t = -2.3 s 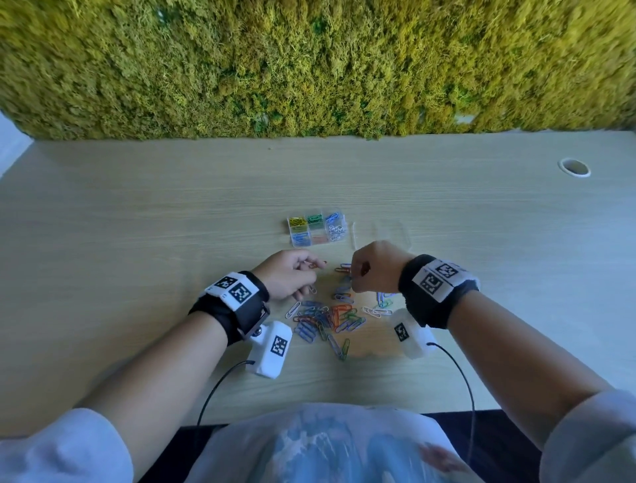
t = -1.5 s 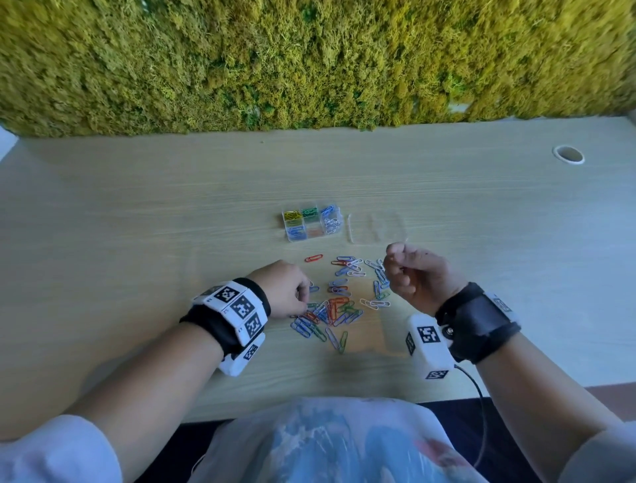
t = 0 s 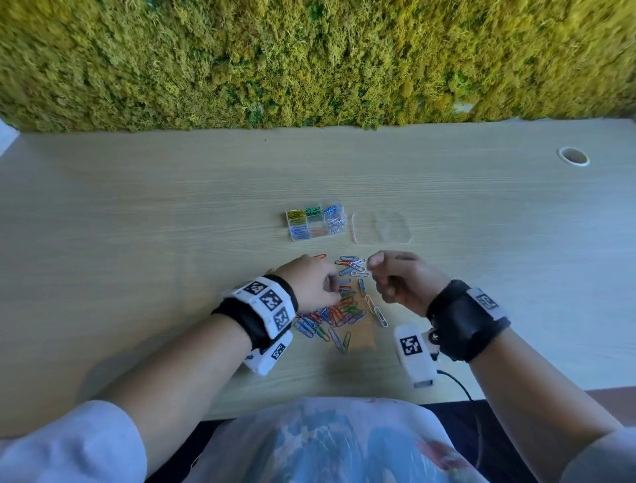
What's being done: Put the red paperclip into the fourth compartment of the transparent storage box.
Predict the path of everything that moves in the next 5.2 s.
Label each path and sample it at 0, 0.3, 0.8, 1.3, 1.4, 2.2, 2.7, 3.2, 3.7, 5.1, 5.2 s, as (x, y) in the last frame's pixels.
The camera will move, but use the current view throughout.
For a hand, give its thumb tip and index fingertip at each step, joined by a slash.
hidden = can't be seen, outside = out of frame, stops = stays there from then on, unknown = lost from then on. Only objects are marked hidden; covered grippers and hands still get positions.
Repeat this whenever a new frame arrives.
left hand: (340, 294)/(334, 292) (349, 287)/(348, 286) (338, 278)/(335, 280) (324, 287)/(329, 283) (327, 311)/(331, 311) (321, 329)/(319, 326) (346, 321)/(347, 318) (351, 335)/(352, 338) (319, 296)/(323, 291) (286, 263)/(286, 270) (284, 262)/(288, 265)
right hand: (367, 278)/(372, 270) (353, 304)/(355, 305) (374, 284)/(373, 288) (347, 303)/(345, 307) (347, 299)/(343, 302) (355, 296)/(362, 301) (363, 292)/(361, 295) (364, 305)/(363, 304) (367, 273)/(371, 273) (322, 213)/(336, 218) (323, 204)/(328, 210)

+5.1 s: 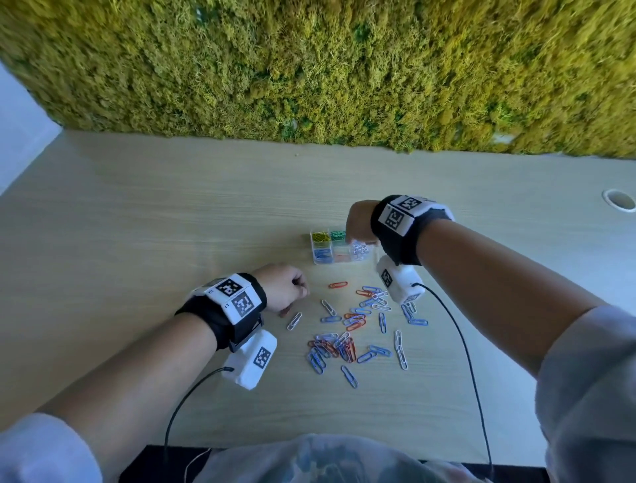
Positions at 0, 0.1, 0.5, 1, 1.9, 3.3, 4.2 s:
left hand: (307, 289)/(306, 296) (305, 288)/(309, 291) (294, 283)/(307, 284) (316, 233)/(332, 235) (299, 222)/(309, 225) (297, 290)/(292, 293) (290, 313)/(288, 312)
right hand: (348, 240)/(362, 246) (349, 230)/(355, 238) (348, 219)/(333, 222) (364, 213)/(347, 217) (357, 239)/(341, 231) (340, 276)/(328, 277) (361, 286)/(365, 286)

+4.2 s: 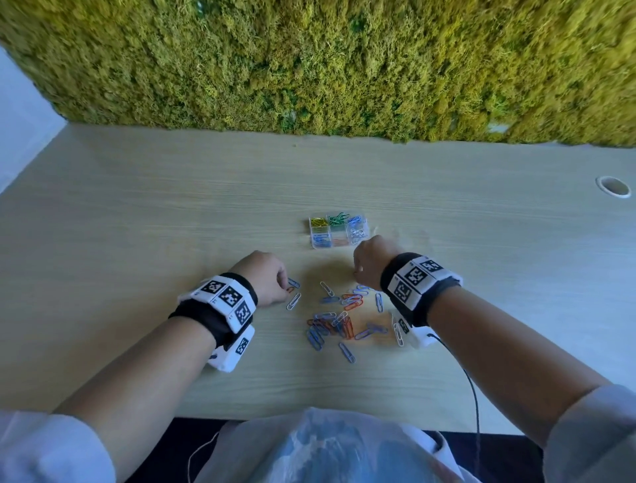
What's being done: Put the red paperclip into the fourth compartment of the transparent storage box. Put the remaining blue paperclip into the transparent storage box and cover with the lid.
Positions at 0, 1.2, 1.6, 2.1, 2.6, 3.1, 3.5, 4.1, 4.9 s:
bunch of red paperclips: (290, 289) hidden hidden hidden hidden hidden hidden hidden (341, 235)
left hand: (290, 293)/(287, 292) (291, 288)/(287, 290) (287, 293)/(281, 296) (317, 312)/(320, 310) (327, 318)/(321, 319) (323, 303)/(323, 300) (320, 297)/(327, 298) (304, 286)/(315, 291) (317, 235)/(330, 237)
right hand: (359, 268)/(363, 269) (357, 296)/(353, 302) (355, 302)/(363, 301) (351, 307)/(346, 301) (338, 317)/(346, 315) (356, 294)/(363, 294) (349, 307)/(339, 302) (355, 279)/(352, 290) (359, 219)/(343, 214)

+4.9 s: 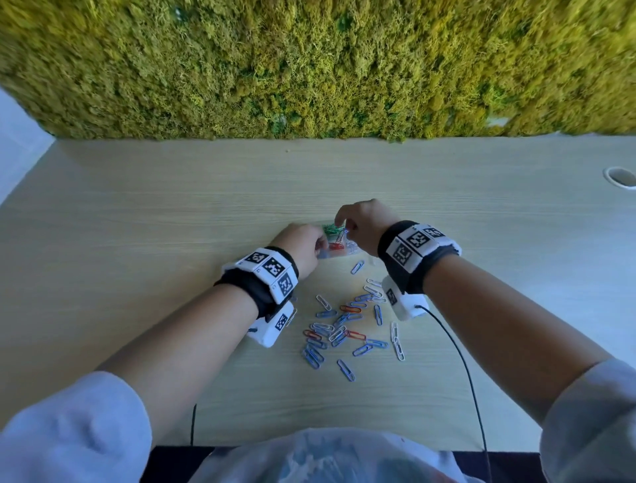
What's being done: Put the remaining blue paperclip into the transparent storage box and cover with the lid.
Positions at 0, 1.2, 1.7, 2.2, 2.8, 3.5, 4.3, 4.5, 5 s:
left hand: (310, 248)/(325, 248) (302, 272)/(302, 244) (303, 281)/(304, 248) (301, 288)/(297, 281) (299, 317)/(291, 314) (300, 289)/(298, 290) (373, 281)/(372, 282) (370, 286)/(368, 288) (372, 298)/(366, 294)
right hand: (353, 228)/(337, 223) (353, 234)/(345, 217) (349, 241)/(325, 226) (352, 247)/(323, 236) (318, 298)/(330, 284) (425, 274)/(416, 271) (413, 285)/(414, 294) (429, 275)/(432, 275) (420, 259)/(430, 276)

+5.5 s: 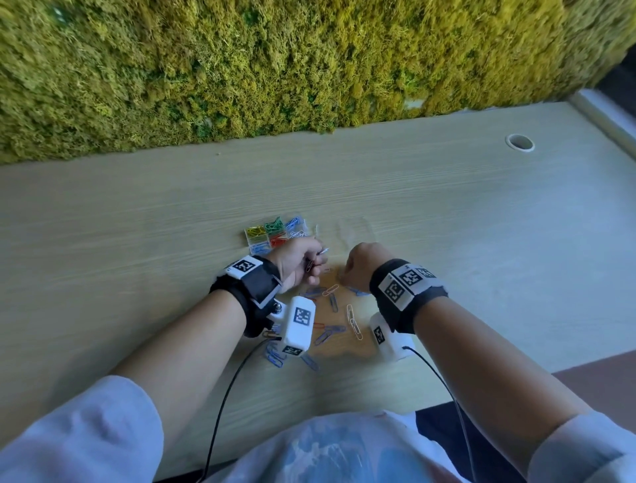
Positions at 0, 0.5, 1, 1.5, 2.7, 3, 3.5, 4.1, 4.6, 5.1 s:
left hand: (320, 260)/(317, 252) (325, 268)/(328, 269) (309, 245)/(309, 239) (293, 227)/(315, 218) (236, 291)/(235, 278) (241, 293)/(237, 281) (239, 297)/(237, 293) (238, 297)/(236, 294) (239, 298)/(236, 293) (242, 293)/(227, 292)
right hand: (342, 275)/(354, 278) (365, 251)/(362, 244) (347, 259)/(341, 260) (340, 266)/(358, 267) (296, 217)/(290, 222) (305, 206)/(287, 215) (306, 228)/(288, 236) (307, 252)/(295, 257) (284, 224)/(289, 221) (298, 229)/(313, 230)

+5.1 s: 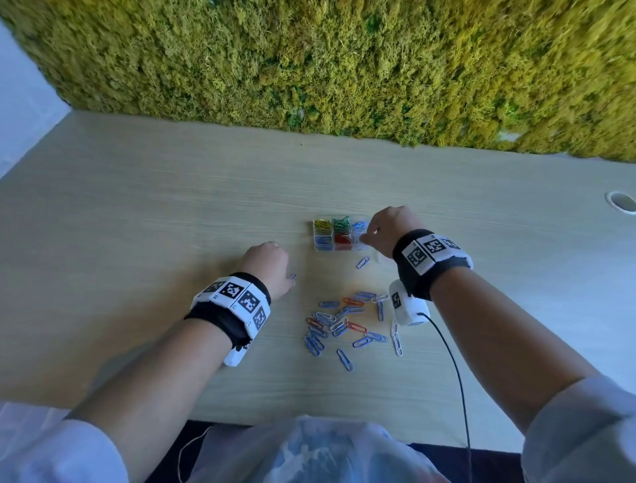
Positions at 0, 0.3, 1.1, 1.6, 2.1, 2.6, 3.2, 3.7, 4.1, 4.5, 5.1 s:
bunch of blue paperclips: hidden hidden (326, 319) (326, 319) (326, 319) hidden hidden (323, 249) (331, 242) (331, 241) (324, 240)
blue paperclip: (363, 262) (361, 264) hidden hidden (393, 265) hidden hidden (387, 276) (367, 268) (364, 262) hidden
left hand: (297, 276)/(282, 271) (291, 274)/(281, 276) (300, 299)/(315, 297) (331, 300)/(330, 297) (334, 303)/(328, 301) (351, 304)/(345, 300) (347, 318)/(335, 312) (322, 269)/(326, 257) (320, 229)/(332, 229) (316, 233)/(338, 231) (302, 272)/(305, 270)
right hand: (362, 232)/(376, 237) (366, 252)/(360, 256) (386, 250)/(383, 250) (359, 289)/(369, 289) (392, 265)/(382, 257) (376, 303)/(390, 308) (377, 301)/(386, 300) (386, 289)/(393, 278) (368, 277)/(361, 278) (376, 258)/(366, 258) (347, 249)/(360, 255)

